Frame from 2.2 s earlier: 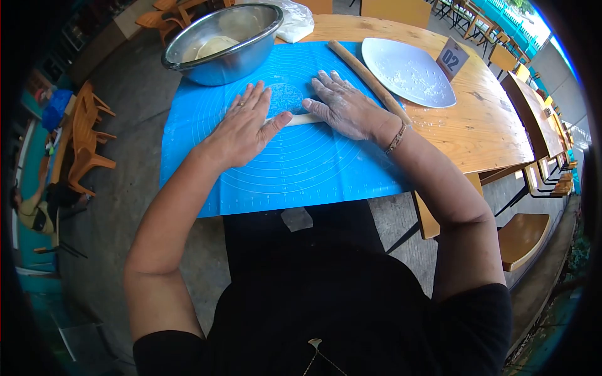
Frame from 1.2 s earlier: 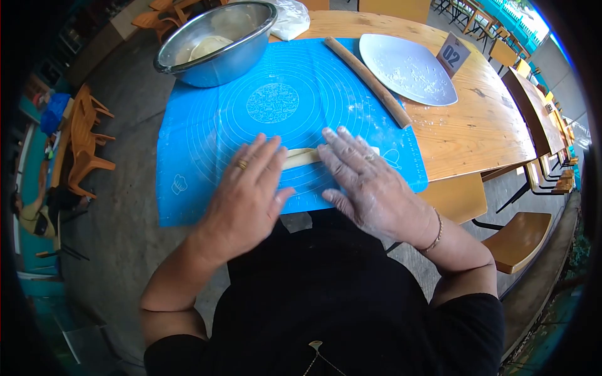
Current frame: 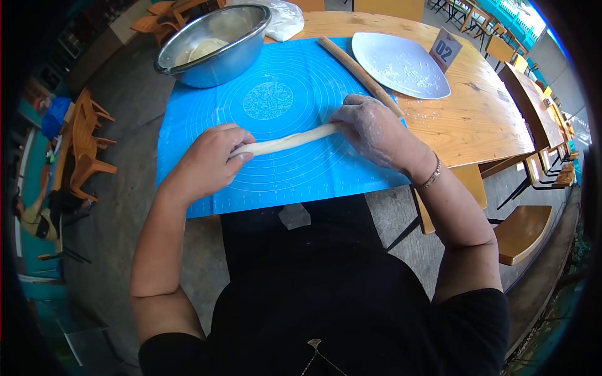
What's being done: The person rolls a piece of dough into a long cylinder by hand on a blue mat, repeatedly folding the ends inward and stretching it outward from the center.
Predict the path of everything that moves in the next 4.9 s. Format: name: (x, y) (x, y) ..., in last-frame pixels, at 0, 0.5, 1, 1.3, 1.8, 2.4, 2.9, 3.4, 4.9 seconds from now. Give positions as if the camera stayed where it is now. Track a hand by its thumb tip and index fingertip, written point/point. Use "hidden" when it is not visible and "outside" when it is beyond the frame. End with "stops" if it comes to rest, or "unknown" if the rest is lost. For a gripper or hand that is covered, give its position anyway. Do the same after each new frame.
long roll of pale dough: (290, 141) (293, 150) (286, 124) (283, 121) (288, 100) (296, 144) (298, 144) (284, 113) (298, 159)
left hand: (247, 151)/(251, 139) (309, 222)/(290, 153) (293, 146)/(265, 100) (314, 199)/(289, 124) (296, 118)/(273, 82) (246, 154)/(249, 146) (314, 216)/(292, 145) (296, 131)/(270, 89) (303, 216)/(290, 158)
right hand: (345, 127)/(333, 117) (321, 188)/(325, 139) (300, 122)/(316, 88) (307, 170)/(318, 116) (295, 104)/(313, 73) (351, 120)/(349, 118) (318, 184)/(321, 135) (293, 105)/(305, 75) (314, 198)/(316, 150)

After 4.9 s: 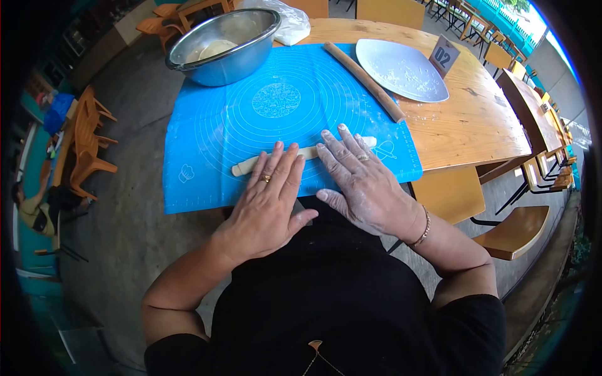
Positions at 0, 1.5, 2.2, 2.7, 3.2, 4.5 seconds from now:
long roll of pale dough: (307, 153) (289, 100) (288, 100) (294, 147) (296, 128) (301, 156)
left hand: (310, 208)/(299, 152) (316, 135)/(288, 94) (249, 110)/(245, 104) (277, 174)/(269, 133) (308, 173)/(287, 118) (262, 173)/(256, 166)
right hand: (322, 190)/(324, 145) (295, 126)/(298, 90) (328, 92)/(328, 89) (330, 158)/(325, 121) (296, 153)/(306, 107) (358, 143)/(353, 136)

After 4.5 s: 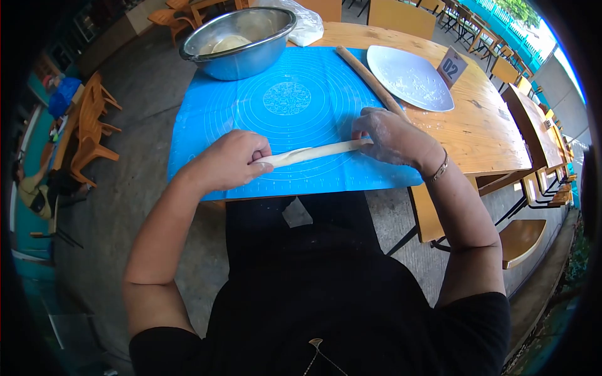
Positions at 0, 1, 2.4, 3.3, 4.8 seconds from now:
long roll of pale dough: (309, 153) (294, 118) (306, 127) stops
left hand: (269, 168)/(264, 161) (300, 122)/(272, 96) (247, 195)/(255, 173) (259, 194)/(258, 186) (287, 144)/(281, 130)
right hand: (365, 146)/(360, 138) (289, 121)/(291, 91) (393, 185)/(382, 159) (393, 155)/(393, 142) (339, 135)/(338, 122)

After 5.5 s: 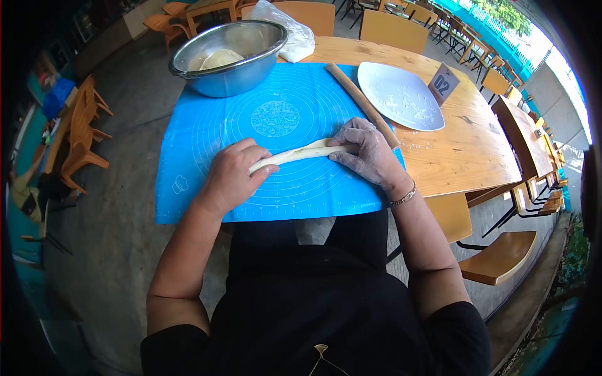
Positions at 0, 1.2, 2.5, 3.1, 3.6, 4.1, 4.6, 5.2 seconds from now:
long roll of pale dough: (298, 153) (298, 152) (286, 154) (283, 151) (280, 132) (283, 120) (286, 135) (300, 175)
left hand: (275, 167)/(268, 154) (272, 157)/(271, 153) (248, 159)/(249, 153) (297, 212)/(286, 160) (279, 147)/(268, 119) (269, 121)/(258, 103) (240, 146)/(238, 141) (296, 224)/(278, 163)

